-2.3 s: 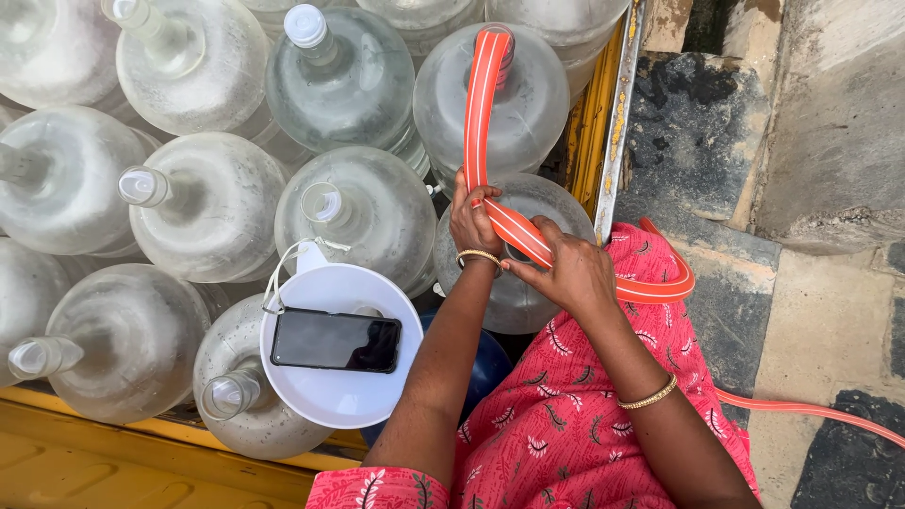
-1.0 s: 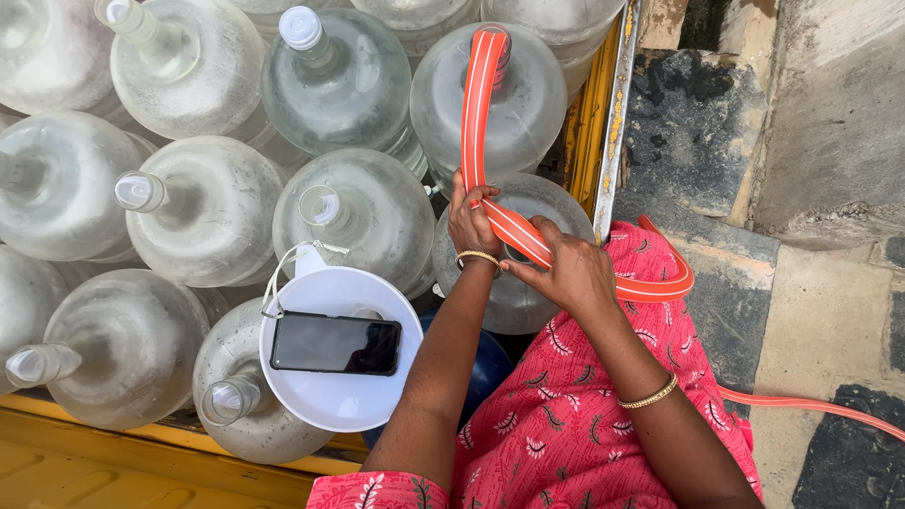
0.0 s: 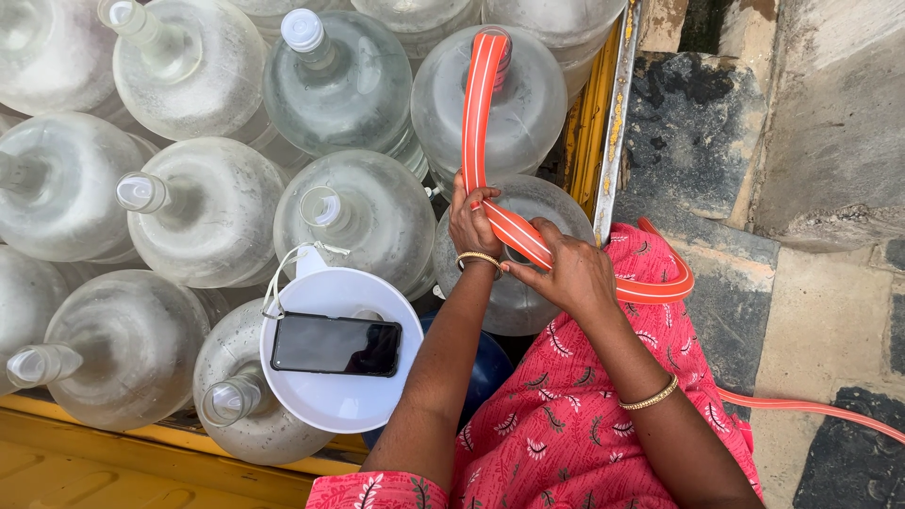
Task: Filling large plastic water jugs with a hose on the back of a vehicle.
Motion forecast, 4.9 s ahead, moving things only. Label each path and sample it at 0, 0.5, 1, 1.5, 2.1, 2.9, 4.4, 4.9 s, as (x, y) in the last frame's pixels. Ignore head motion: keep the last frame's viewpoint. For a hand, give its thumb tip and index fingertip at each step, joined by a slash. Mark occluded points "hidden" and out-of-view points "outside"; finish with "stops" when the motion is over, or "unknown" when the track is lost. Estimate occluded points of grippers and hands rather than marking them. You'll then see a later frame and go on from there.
left hand: (471, 200)/(498, 197) (472, 200)/(496, 183) (471, 203)/(493, 178) (478, 200)/(496, 185) stops

